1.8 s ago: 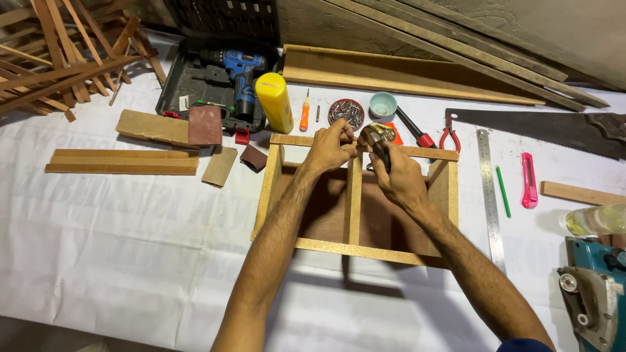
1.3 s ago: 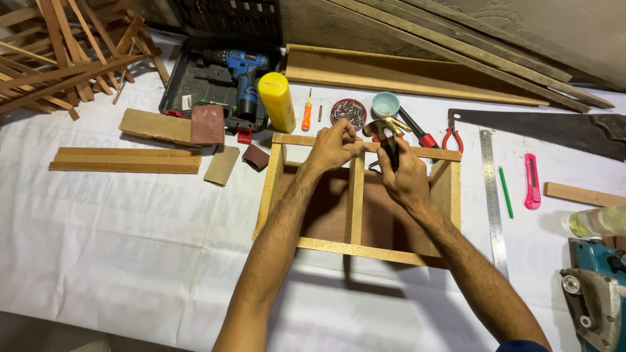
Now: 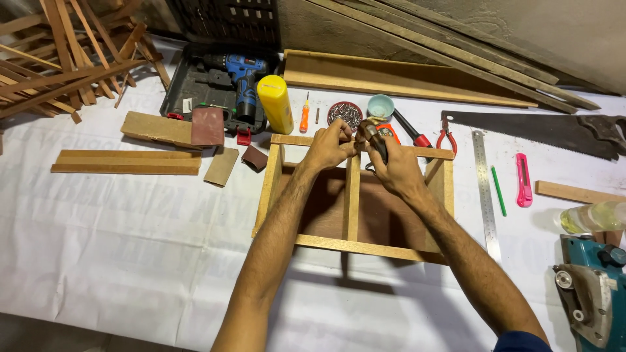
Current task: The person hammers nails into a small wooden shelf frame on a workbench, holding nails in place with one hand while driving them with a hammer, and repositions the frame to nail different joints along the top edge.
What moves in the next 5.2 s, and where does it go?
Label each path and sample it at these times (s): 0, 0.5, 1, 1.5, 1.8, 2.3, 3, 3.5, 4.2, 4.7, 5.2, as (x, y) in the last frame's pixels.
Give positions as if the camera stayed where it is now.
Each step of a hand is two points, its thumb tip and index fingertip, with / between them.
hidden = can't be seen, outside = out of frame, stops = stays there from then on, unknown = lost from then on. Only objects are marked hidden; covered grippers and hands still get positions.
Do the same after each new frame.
claw hammer with black handle: (376, 141) (375, 154) (243, 194) (216, 208) (220, 206) stops
left hand: (357, 150)/(348, 134) (351, 164)/(344, 138) (226, 183)/(231, 189) (208, 201)/(205, 213) (214, 202)/(207, 207) (212, 198)/(201, 197) (345, 253)/(337, 228) (343, 238)/(341, 223) (347, 239)/(353, 209) stops
right hand: (370, 149)/(377, 152) (372, 166)/(376, 161) (241, 215)/(250, 195) (226, 213)/(230, 209) (235, 216)/(235, 208) (240, 217)/(234, 203) (362, 252)/(368, 228) (356, 243)/(354, 229) (358, 245)/(357, 231) (361, 245)/(360, 230) (361, 246)/(362, 231)

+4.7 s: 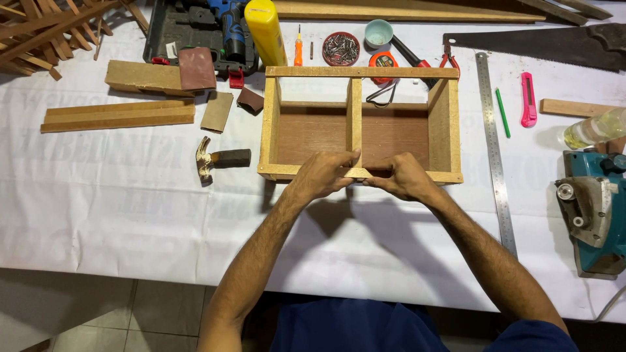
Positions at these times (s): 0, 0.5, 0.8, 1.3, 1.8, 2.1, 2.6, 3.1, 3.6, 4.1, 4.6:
left hand: (352, 179)/(358, 154) (352, 180)/(357, 153) (352, 180)/(358, 154) (353, 187)/(363, 159) (350, 187)/(359, 163) (349, 187)/(359, 164) (350, 188)/(365, 156) (357, 194)/(369, 141) (352, 94)/(346, 80) (328, 54)/(329, 50) (323, 61)/(320, 57)
right hand: (368, 184)/(366, 170) (368, 186)/(368, 172) (367, 185)/(365, 170) (367, 191)/(365, 167) (366, 192)/(365, 171) (366, 191)/(364, 172) (366, 191)/(364, 171) (368, 193)/(368, 168) (370, 89)/(370, 80) (355, 49)/(348, 48) (344, 50)/(335, 51)

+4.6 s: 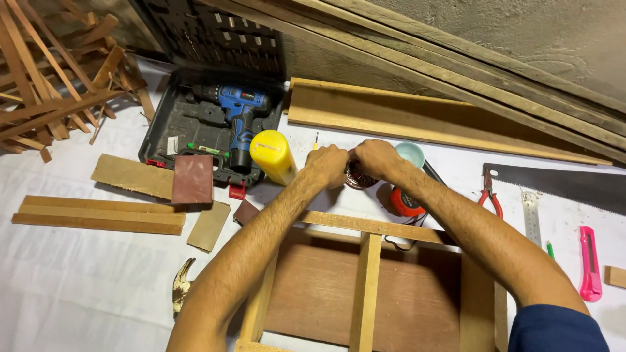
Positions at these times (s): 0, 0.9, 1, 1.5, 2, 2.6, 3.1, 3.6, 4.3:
claw hammer with black handle: (183, 289) (183, 289) (183, 289) (217, 276) (221, 266) (194, 295) (190, 310) (200, 327) outside
small metal nail: hidden (329, 177) (301, 201) hidden hidden hidden hidden hidden hidden
left hand: (339, 178)/(336, 170) (331, 183)/(326, 179) (297, 204)/(295, 198) (191, 288)/(187, 286) (194, 279)/(192, 276) (160, 282)/(161, 278) (147, 291)/(149, 286) (138, 294)/(140, 289) (463, 322)/(456, 310)
right hand: (365, 160)/(354, 159) (336, 181)/(331, 175) (307, 208)/(305, 199) (240, 282)/(243, 270) (230, 278)/(239, 259) (190, 315)/(205, 311) (170, 339)/(182, 332) outside/(172, 314) (545, 337)/(555, 328)

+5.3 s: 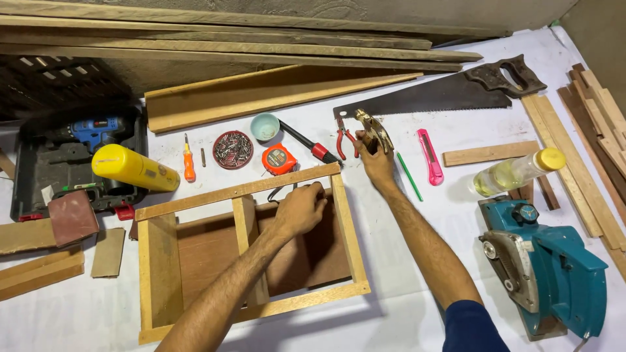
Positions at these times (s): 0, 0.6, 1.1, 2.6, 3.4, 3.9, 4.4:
claw hammer with black handle: (374, 136) (373, 149) (337, 208) (286, 260) (296, 250) (286, 294) (290, 287)
left hand: (324, 202)/(319, 197) (320, 204)/(316, 203) (277, 246)/(275, 239) (259, 289)/(261, 284) (267, 291)/(268, 286) stops
right hand: (355, 141)/(359, 134) (356, 157)/(362, 154) (326, 224)/(333, 218) (285, 298)/(294, 281) (289, 276)/(298, 270) (282, 310)/(293, 300) (283, 308)/(291, 294)

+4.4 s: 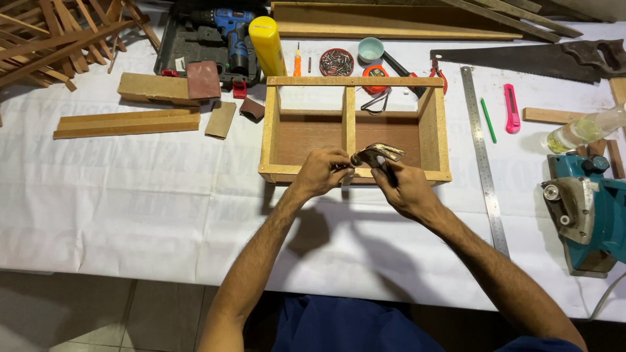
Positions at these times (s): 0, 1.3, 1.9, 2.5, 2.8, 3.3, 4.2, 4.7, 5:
claw hammer with black handle: (381, 161) (384, 165) (376, 169) (374, 170) (381, 165) (370, 171) (375, 162) (369, 173) (380, 159)
left hand: (352, 172)/(353, 165) (346, 176)/(339, 161) (350, 178)/(339, 164) (352, 179)/(337, 165) (347, 179)/(340, 166) (347, 180)/(337, 167) (355, 182)/(336, 169) (347, 180)/(337, 167) (346, 180)/(342, 168)

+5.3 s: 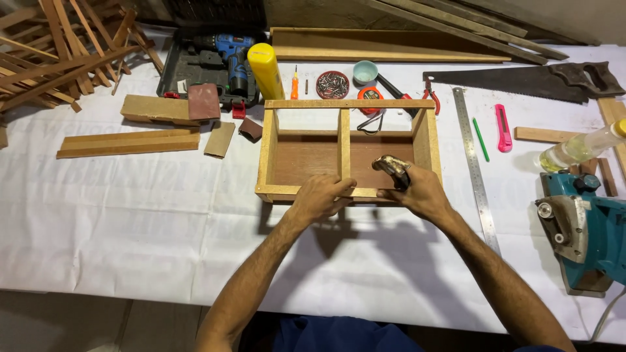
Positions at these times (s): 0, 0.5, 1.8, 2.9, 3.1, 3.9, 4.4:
claw hammer with black handle: (395, 172) (393, 184) (435, 69) (411, 99) (387, 119) (309, 183) (304, 177)
left hand: (352, 201)/(351, 185) (347, 196)/(349, 183) (348, 97)/(344, 105) (354, 104)/(353, 93) (340, 118)/(340, 107) (279, 176)/(253, 157) (274, 177)/(262, 162)
right hand: (378, 196)/(388, 173) (393, 202)/(405, 192) (423, 92)/(430, 81) (398, 119)/(408, 98) (377, 146)/(386, 128) (305, 196)/(313, 183) (301, 189)/(311, 177)

